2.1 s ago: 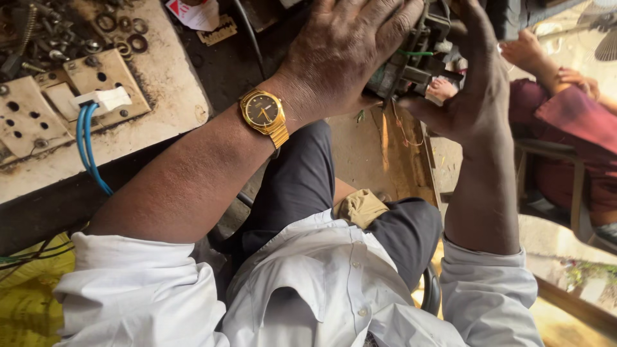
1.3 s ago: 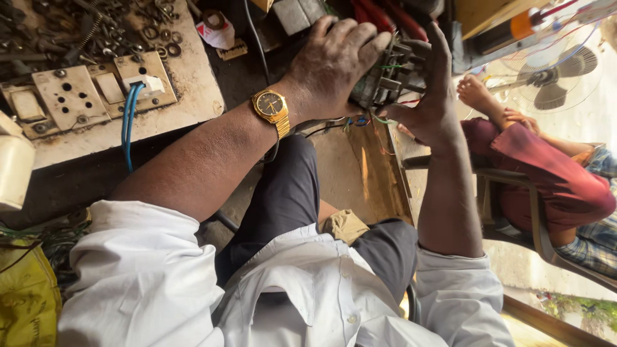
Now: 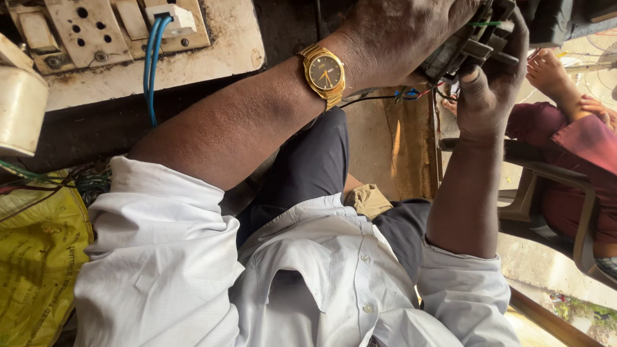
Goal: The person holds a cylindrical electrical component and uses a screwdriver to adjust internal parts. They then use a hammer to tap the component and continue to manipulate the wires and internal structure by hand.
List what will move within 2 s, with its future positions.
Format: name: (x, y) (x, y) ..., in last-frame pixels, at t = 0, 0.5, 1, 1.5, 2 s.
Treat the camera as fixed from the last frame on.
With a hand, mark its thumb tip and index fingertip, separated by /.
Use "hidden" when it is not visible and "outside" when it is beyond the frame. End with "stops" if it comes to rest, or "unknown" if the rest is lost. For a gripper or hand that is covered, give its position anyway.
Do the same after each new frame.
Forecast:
small electric motor with shaft and wires: (472, 43) (473, 32) (466, 31) (449, 44) (434, 44)
right hand: (467, 80)/(503, 8) (472, 78)/(505, 8) (464, 76)/(501, 12) (435, 86)/(492, 18) (421, 84)/(475, 27)

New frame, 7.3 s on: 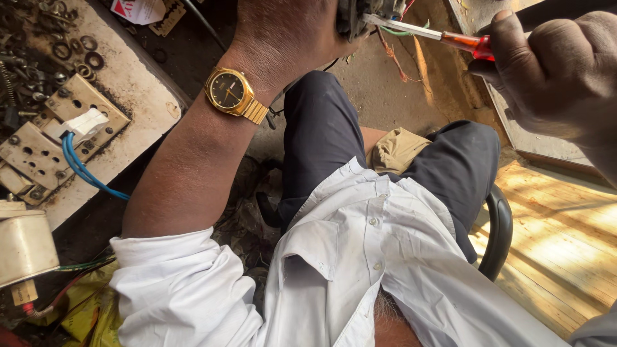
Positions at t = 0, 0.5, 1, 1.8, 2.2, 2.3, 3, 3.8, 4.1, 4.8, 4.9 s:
small electric motor with shaft and wires: hidden hidden (363, 5) outside outside outside outside outside outside stops
red-handled flat screwdriver: (453, 40) (452, 42) (456, 55) (515, 26) (447, 59) (426, 86) (430, 76) (438, 57) (449, 43) (458, 11) (462, 6)
right hand: (474, 69)/(500, 20) (475, 71)/(497, 29) (469, 72)/(482, 57) (546, 58)/(569, 26) (514, 65)/(498, 89) (496, 85)/(488, 121) (503, 77)/(493, 113) (513, 56)/(514, 97) (515, 49)/(538, 85) (520, 36)/(527, 26) (520, 28)/(532, 23)

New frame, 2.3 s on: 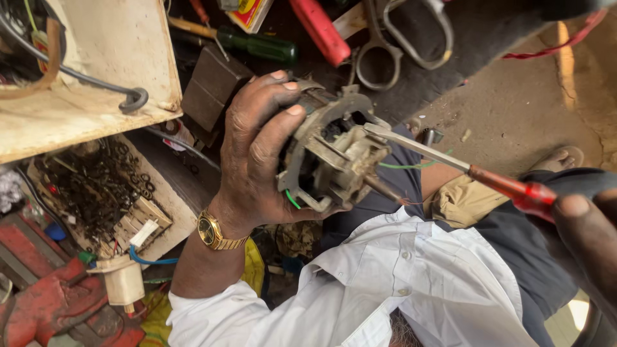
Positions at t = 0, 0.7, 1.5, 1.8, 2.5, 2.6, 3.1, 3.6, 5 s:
red-handled flat screwdriver: (479, 173) (478, 171) (472, 170) (473, 173) (467, 162) (468, 162) (466, 164) (490, 148) (486, 139)
left hand: (352, 209)/(300, 113) (350, 206)/(303, 116) (349, 205)/(303, 115) (348, 208)/(305, 117) (349, 210)/(306, 118) (349, 209)/(308, 118) (344, 214)/(308, 119) (346, 208)/(316, 119) (369, 191)/(324, 101)
right hand: (574, 204)/(559, 237) (570, 210)/(559, 238) (564, 211)/(570, 249) (550, 218)/(582, 267) (542, 219)/(550, 214) (538, 214)/(553, 216) (518, 200)/(560, 258) (553, 164)/(569, 230) (528, 180)/(538, 142)

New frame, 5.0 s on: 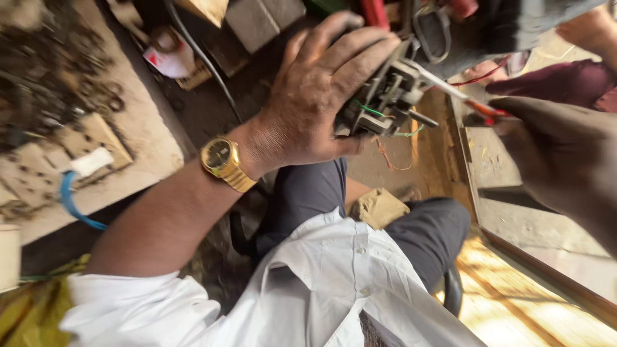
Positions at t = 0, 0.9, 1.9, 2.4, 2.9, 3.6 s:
small electric motor with shaft and wires: (384, 94) (366, 97) (354, 98) (366, 87) (367, 88) (353, 86)
left hand: (386, 137)/(392, 39) (344, 120)/(367, 46) (335, 114)/(336, 41) (343, 111)/(353, 35) (343, 120)/(353, 37) (329, 109)/(336, 41)

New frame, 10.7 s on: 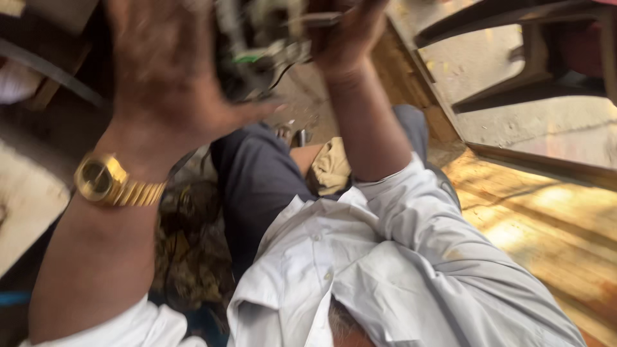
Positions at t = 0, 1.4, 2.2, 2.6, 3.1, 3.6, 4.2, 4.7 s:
small electric motor with shaft and wires: (258, 40) outside outside outside outside outside stops
left hand: (262, 112)/outside (286, 98)/outside (309, 68)/outside (314, 54)/outside (315, 51)/outside (306, 66)/outside (302, 78)/outside (303, 81)/outside

